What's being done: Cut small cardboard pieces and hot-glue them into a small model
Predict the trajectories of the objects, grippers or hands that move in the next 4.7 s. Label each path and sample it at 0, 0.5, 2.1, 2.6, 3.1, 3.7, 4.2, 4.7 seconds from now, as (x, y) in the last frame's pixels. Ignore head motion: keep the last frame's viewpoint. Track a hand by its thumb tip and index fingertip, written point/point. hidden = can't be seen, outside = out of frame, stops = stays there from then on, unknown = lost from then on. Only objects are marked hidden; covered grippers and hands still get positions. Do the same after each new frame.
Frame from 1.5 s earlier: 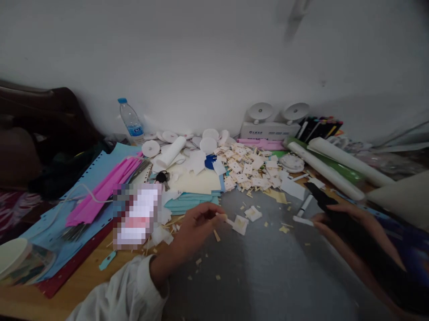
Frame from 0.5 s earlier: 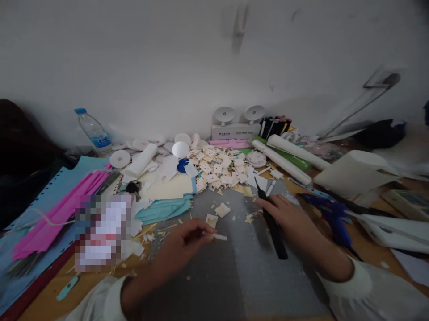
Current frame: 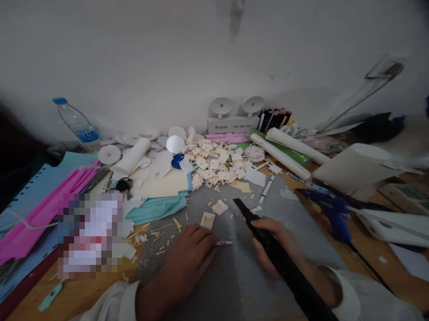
black utility knife: (278, 257) (255, 269) (271, 287) (270, 286) (269, 286) (258, 268) (257, 273) (274, 274)
narrow white cardboard strip: (223, 243) (217, 236) stops
right hand: (255, 237)/(253, 224) (246, 256)/(236, 255) (247, 267)/(234, 266) unknown

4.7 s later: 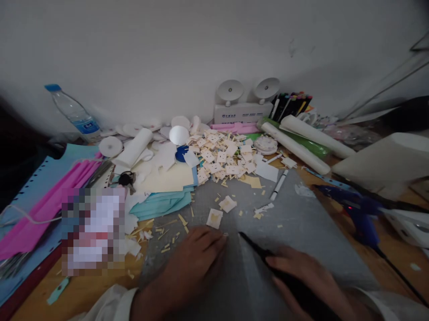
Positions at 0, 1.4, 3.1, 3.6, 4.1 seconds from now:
black utility knife: (290, 280) (284, 209) (268, 206) stops
narrow white cardboard strip: (226, 235) (214, 206) hidden hidden hidden
small square cardboard base: (214, 218) (214, 218) (214, 218) (214, 218) (213, 230)
left hand: (223, 253)/(231, 241) (219, 210)/(221, 215) (205, 194)/(208, 196) (210, 206)/(212, 208) (202, 229)/(212, 220)
right hand: (279, 273)/(267, 261) (262, 198)/(247, 194) unknown

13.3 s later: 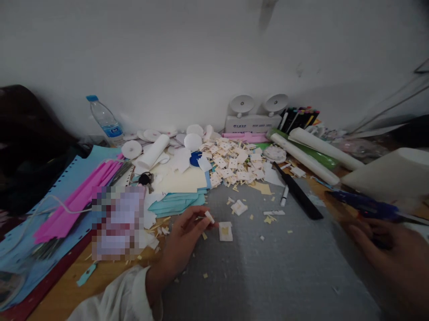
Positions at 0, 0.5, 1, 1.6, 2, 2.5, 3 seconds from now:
blue hot glue gun: (372, 210) (330, 197) (310, 190) (282, 220) (276, 220) stops
narrow white cardboard strip: (209, 218) (210, 219) (209, 217) (218, 224) stops
left hand: (208, 218)/(209, 213) (210, 219)/(210, 213) (211, 221)/(210, 209) (221, 234)/(220, 214) (222, 236)/(222, 215) stops

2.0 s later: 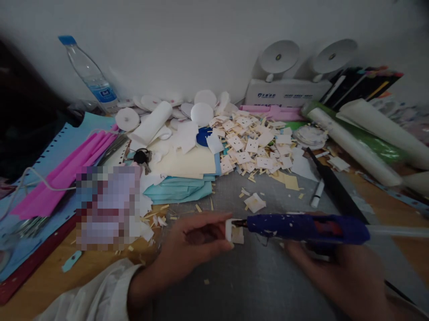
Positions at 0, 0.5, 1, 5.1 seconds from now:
blue hot glue gun: (313, 233) (311, 235) (314, 237) outside
narrow white cardboard strip: (229, 230) (228, 231) (228, 231) (208, 222)
left hand: (233, 246)/(235, 217) (233, 246)/(235, 216) (231, 248)/(234, 215) (210, 239)/(214, 209)
right hand: (291, 232)/(297, 221) (289, 232)/(296, 223) (290, 233)/(297, 222) outside

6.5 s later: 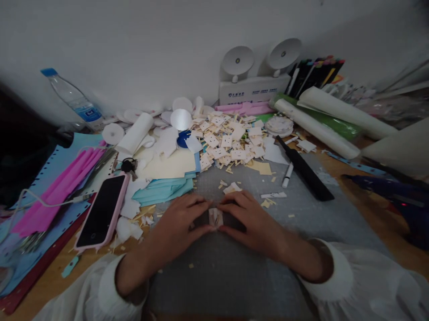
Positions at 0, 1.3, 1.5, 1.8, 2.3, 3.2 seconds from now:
left hand: (211, 226)/(214, 205) (217, 224)/(218, 212) (213, 222)/(218, 212) (211, 223)/(217, 215) (214, 221)/(217, 214) (209, 223)/(212, 219)

